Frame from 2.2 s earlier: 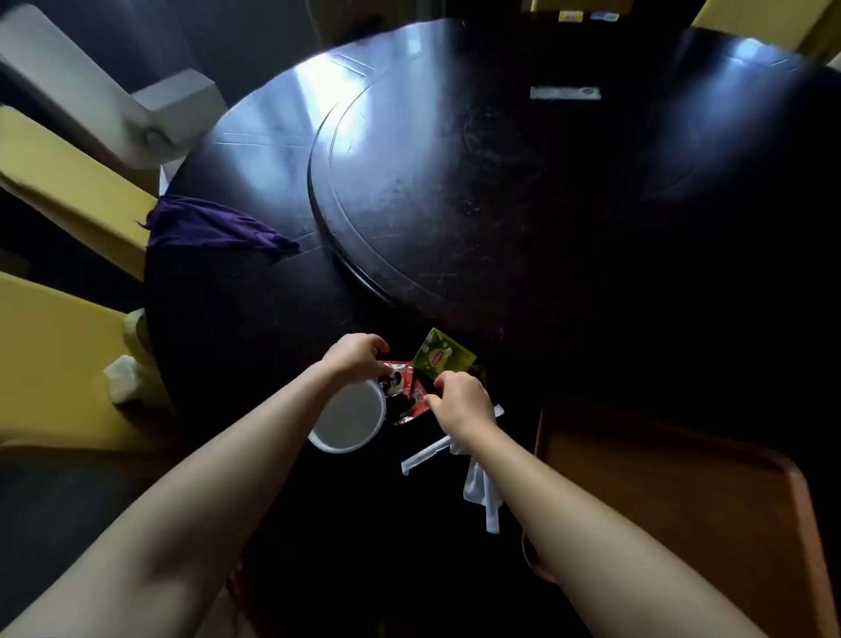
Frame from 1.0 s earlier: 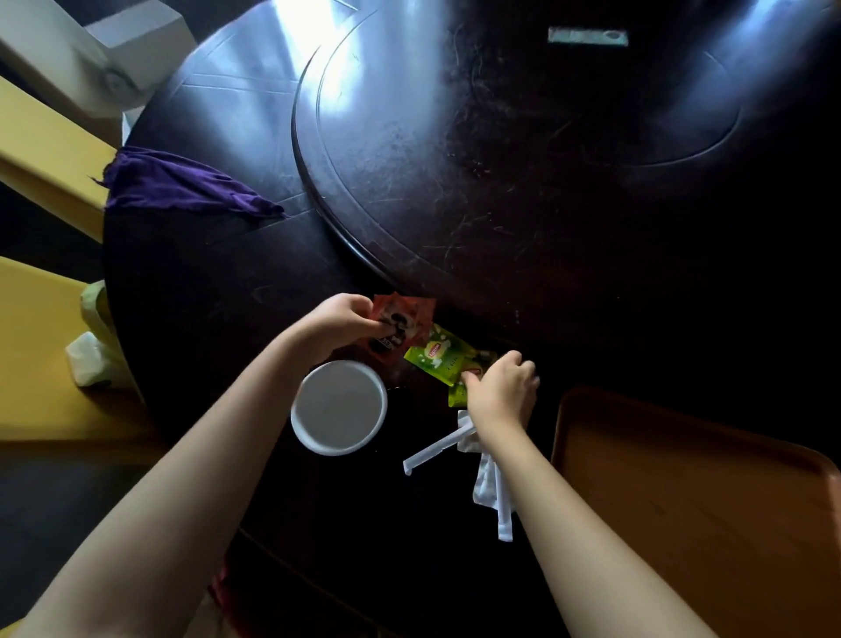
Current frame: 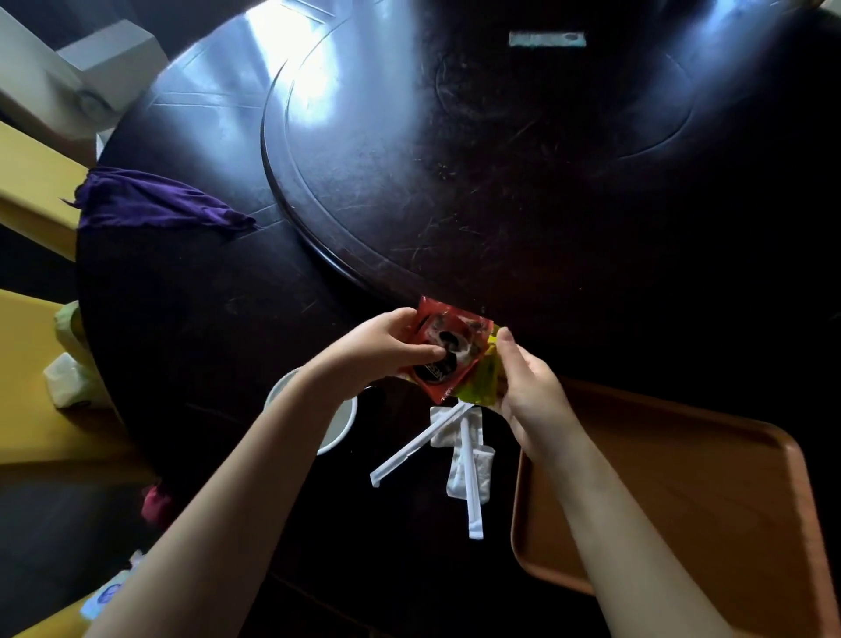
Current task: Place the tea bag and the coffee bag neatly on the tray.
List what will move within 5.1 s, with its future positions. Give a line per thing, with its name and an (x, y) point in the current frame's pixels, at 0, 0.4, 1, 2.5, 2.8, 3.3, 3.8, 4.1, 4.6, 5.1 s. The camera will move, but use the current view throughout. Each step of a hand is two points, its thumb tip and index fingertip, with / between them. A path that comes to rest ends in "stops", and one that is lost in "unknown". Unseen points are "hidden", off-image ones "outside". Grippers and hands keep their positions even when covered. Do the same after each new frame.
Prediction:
green Lipton tea bag: (481, 374) (595, 422) (673, 496) (611, 517) (619, 477) (579, 471) (591, 431) (588, 435) (572, 428) (568, 420)
green Lipton tea bag: (484, 384) (596, 393) (665, 514) (597, 536) (600, 447) (548, 455) (495, 444) (499, 442) (521, 443) (597, 431)
red Nescafe sachet: (445, 349) (508, 372) (603, 445) (588, 428) (552, 444) (531, 466) (462, 450) (465, 444) (489, 440) (536, 449)
red Nescafe sachet: (452, 342) (500, 362) (592, 416) (557, 425) hidden hidden hidden hidden hidden (546, 468)
left hand: (445, 354)/(447, 331) (497, 370)/(509, 362) (619, 451)/(604, 422) (601, 437)/(589, 415) (545, 444)/(558, 438) (565, 469)/(547, 447) (477, 451)/(486, 439) (480, 447)/(489, 432) (509, 449)/(509, 429) (548, 458)/(538, 436)
right hand: (490, 331)/(459, 341) (601, 407)/(587, 394) (615, 422)/(614, 420) (608, 451)/(589, 463) (641, 417)/(629, 446) (605, 410)/(598, 437) (612, 435)/(620, 425) (580, 459)/(582, 430) (555, 449)/(569, 423) (609, 436)/(618, 441)

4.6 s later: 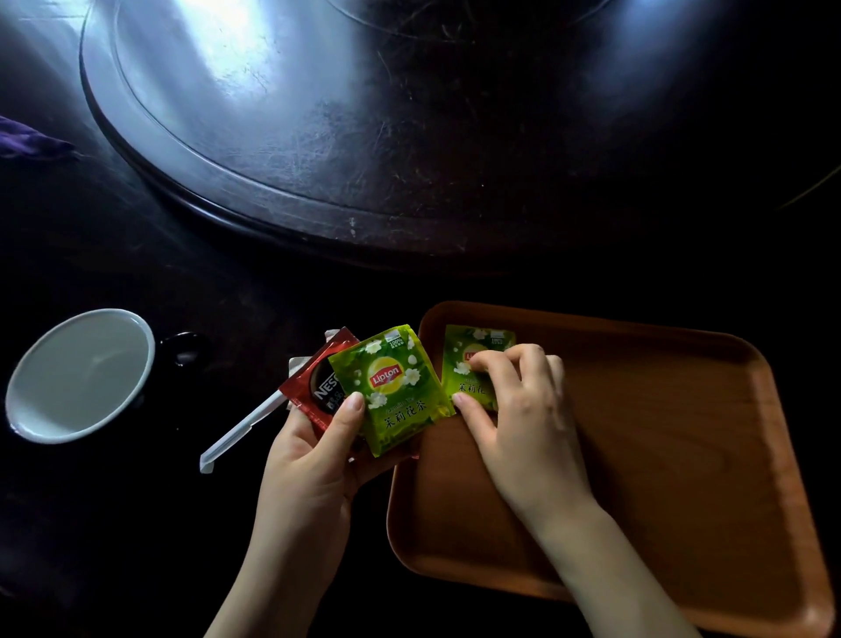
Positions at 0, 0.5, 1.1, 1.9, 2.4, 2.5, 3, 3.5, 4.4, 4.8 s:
green Lipton tea bag: (390, 388) (500, 362) (540, 377) (537, 365) stops
red Nescafe sachet: (327, 385) (382, 390) (423, 383) (449, 395) (616, 383) (628, 384) (610, 376) (605, 384) (612, 385) (612, 385)
red Nescafe sachet: hidden (409, 416) (446, 409) (460, 422) (483, 414) (488, 411) (491, 407) (499, 408) (741, 398) (681, 397)
left hand: (362, 397)/(373, 370) (403, 401)/(405, 374) (437, 391)/(438, 367) (465, 408)/(455, 371) (492, 415)/(473, 389) (490, 409)/(476, 379) (487, 402)/(472, 376) (499, 405)/(483, 378) (608, 389)/(602, 349) (612, 407)/(603, 371)
right hand: (455, 396)/(473, 360) (518, 367)/(526, 371) (557, 373)/(579, 385) (538, 361)/(562, 366) (627, 387)/(632, 389) (638, 385)/(645, 388) (620, 378)/(628, 373) (620, 382)/(656, 369) (773, 395)/(787, 384) (714, 391)/(721, 387)

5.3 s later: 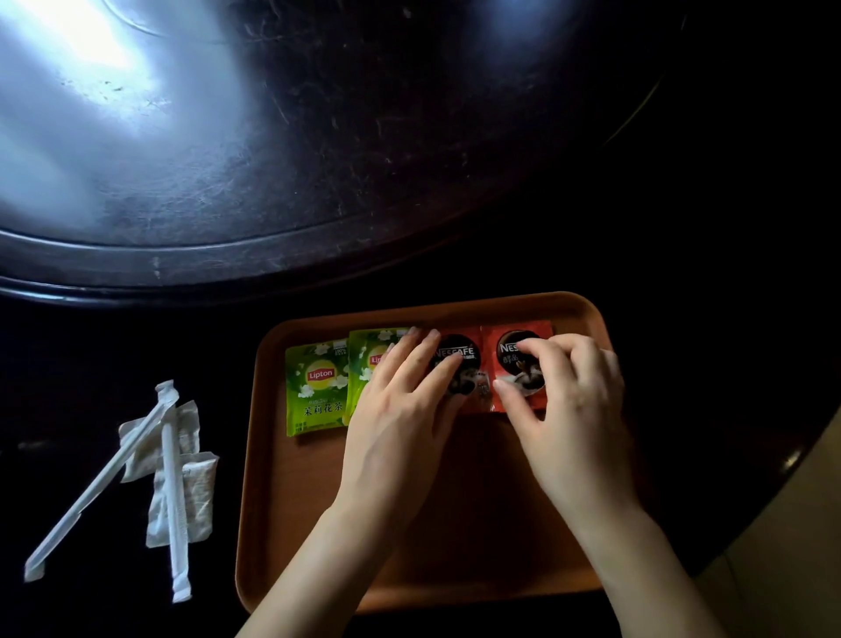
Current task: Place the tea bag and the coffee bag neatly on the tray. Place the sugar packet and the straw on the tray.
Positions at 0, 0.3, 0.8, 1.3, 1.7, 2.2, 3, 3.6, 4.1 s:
brown and white sugar packet: (160, 439) (160, 439) (160, 439) (160, 439) (157, 438) (111, 448) (60, 451) (127, 531) (182, 481)
brown and white sugar packet: (181, 499) (181, 499) (181, 499) (181, 499) (181, 499) (181, 499) (75, 490) (137, 531) (153, 549)
white paper-wrapped straw: (176, 493) (176, 493) (176, 493) (176, 493) (157, 465) (51, 500) (67, 537) (100, 515) (105, 520)
white paper-wrapped straw: (101, 483) (101, 483) (101, 483) (94, 512) (139, 478) (65, 502) (87, 550) (104, 535) (103, 545)
left hand: (456, 392)/(451, 353) (456, 391)/(450, 355) (243, 436)/(256, 396) (183, 484)/(119, 435) (165, 482)/(138, 454) (65, 501)/(93, 487) (61, 486)/(116, 469) (116, 443)/(193, 453) (181, 507)/(163, 494)
right hand: (501, 380)/(530, 344) (497, 375)/(529, 346) (321, 427)/(336, 410) (148, 436)/(170, 386) (144, 436)/(168, 423) (118, 430)/(106, 430) (74, 472)/(78, 455) (202, 479)/(125, 459) (260, 453)/(245, 451)

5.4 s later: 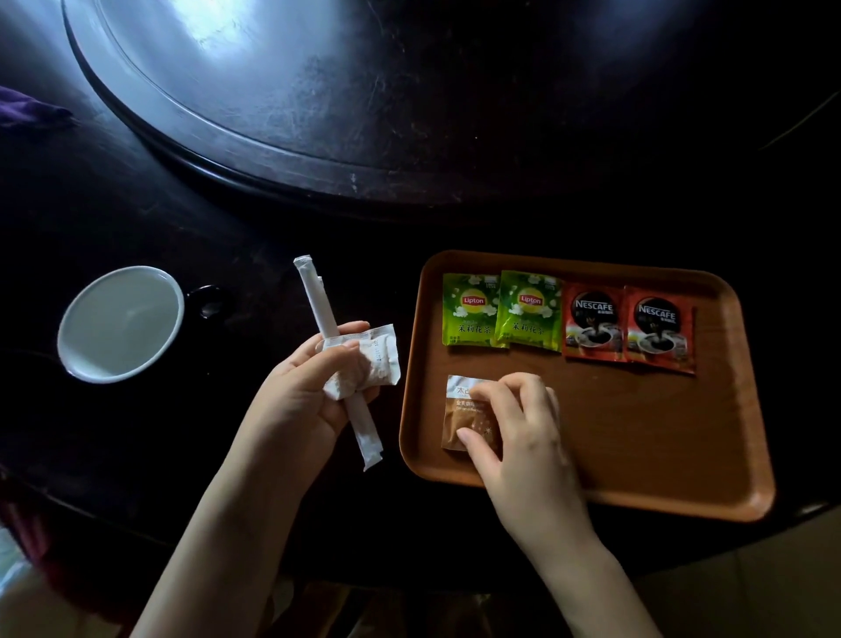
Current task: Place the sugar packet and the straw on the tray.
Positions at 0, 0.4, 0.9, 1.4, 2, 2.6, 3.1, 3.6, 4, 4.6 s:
brown and white sugar packet: (361, 362) (412, 370) (503, 376) (512, 409) (527, 416) (531, 417) (524, 420) (535, 425) (544, 430) (544, 430)
white paper-wrapped straw: (338, 360) (384, 373) (438, 405) (466, 381) (442, 415) (453, 415) (459, 413) (540, 370) (646, 389) (656, 417)
white paper-wrapped straw: (346, 372) (387, 385) (437, 411) (457, 389) (435, 421) (445, 423) (444, 420) (509, 391) (547, 396) (511, 384)
left hand: (365, 347)/(380, 325) (417, 365)/(427, 342) (462, 347)/(479, 374) (506, 399)/(511, 377) (464, 411)/(476, 386) (476, 409)/(489, 383) (482, 396)/(483, 371) (553, 387)/(550, 355) (567, 358)/(576, 339) (517, 343)/(530, 335)
right hand: (461, 432)/(471, 390) (460, 390)/(467, 373) (524, 382)/(531, 375) (526, 396)/(519, 379) (534, 410)/(551, 398) (546, 411)/(557, 393) (538, 407)/(558, 384) (543, 427)/(536, 438) (667, 409)/(669, 404) (690, 409)/(682, 410)

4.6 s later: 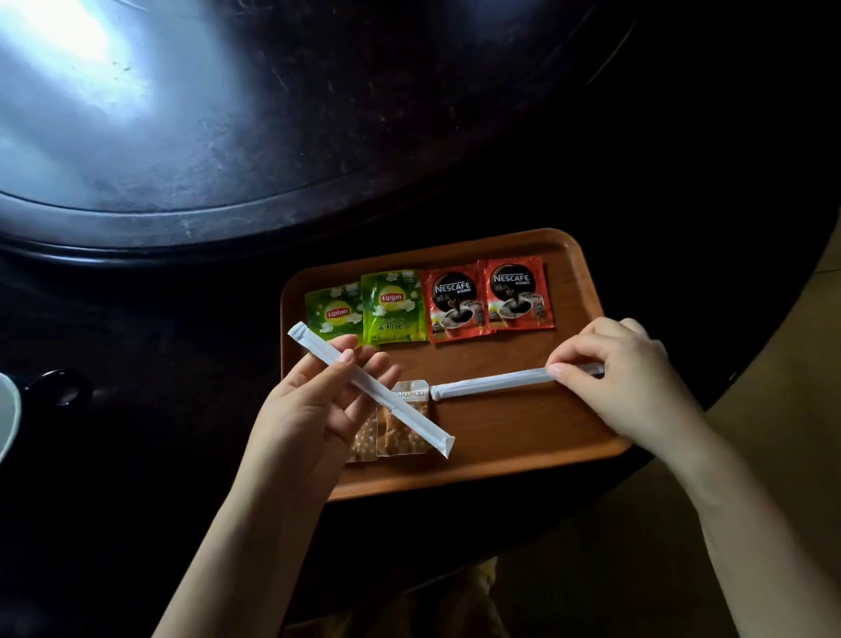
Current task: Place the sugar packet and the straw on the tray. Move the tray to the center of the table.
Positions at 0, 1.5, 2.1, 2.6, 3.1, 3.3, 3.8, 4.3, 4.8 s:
white paper-wrapped straw: (519, 380) (537, 376) stops
white paper-wrapped straw: (372, 388) (503, 384) (500, 381) (521, 411) (521, 415) (367, 135) stops
brown rectangular tray: (449, 359) (449, 359) (449, 359) (449, 359) (449, 359) (452, 360) (451, 363) (475, 353) (421, 172)
left hand: (357, 349)/(365, 339) (488, 365)/(506, 353) (451, 372)/(452, 348) (295, 390)/(277, 359) (297, 390)/(289, 359) (297, 389)/(287, 359) (298, 400)/(293, 365) (294, 393)/(291, 347) (183, 244)/(194, 196)
right hand: (551, 363)/(546, 366) (576, 387)/(561, 373) (589, 380)/(583, 379) (566, 398)/(572, 402) (568, 405)/(574, 399) (625, 362)/(626, 347) (608, 372)/(615, 352) (677, 375)/(676, 348) (673, 184)/(669, 167)

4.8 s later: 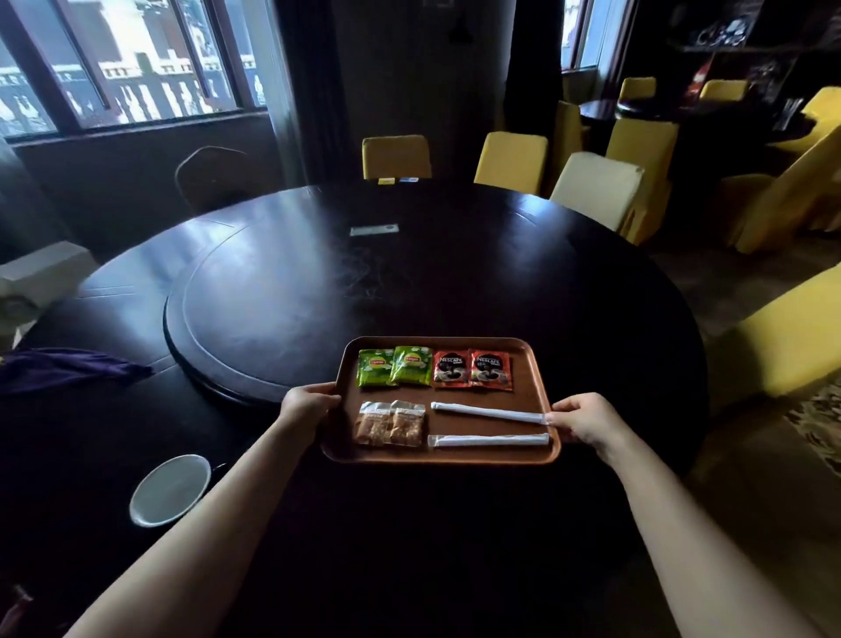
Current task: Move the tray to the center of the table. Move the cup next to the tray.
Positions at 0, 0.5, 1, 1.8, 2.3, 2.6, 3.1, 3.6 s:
brown rectangular tray: (440, 399) (381, 325) (379, 329) (379, 337) stops
black cup with white interior: (171, 491) (171, 491) (171, 491) (171, 491) (171, 491) (171, 491) (172, 487) (229, 334)
left hand: (340, 411)/(346, 392) (297, 334)/(302, 323) (313, 338)/(320, 326) (309, 343)/(315, 338) (192, 389)/(195, 383) (143, 458)/(133, 443) (142, 485)/(126, 462) (145, 479)/(128, 463)
right hand: (544, 422)/(549, 415) (460, 341)/(470, 337) (442, 342)/(443, 339) (443, 350)/(453, 349) (326, 375)/(328, 370) (233, 461)/(235, 448) (218, 470)/(219, 466) (265, 349)/(269, 352)

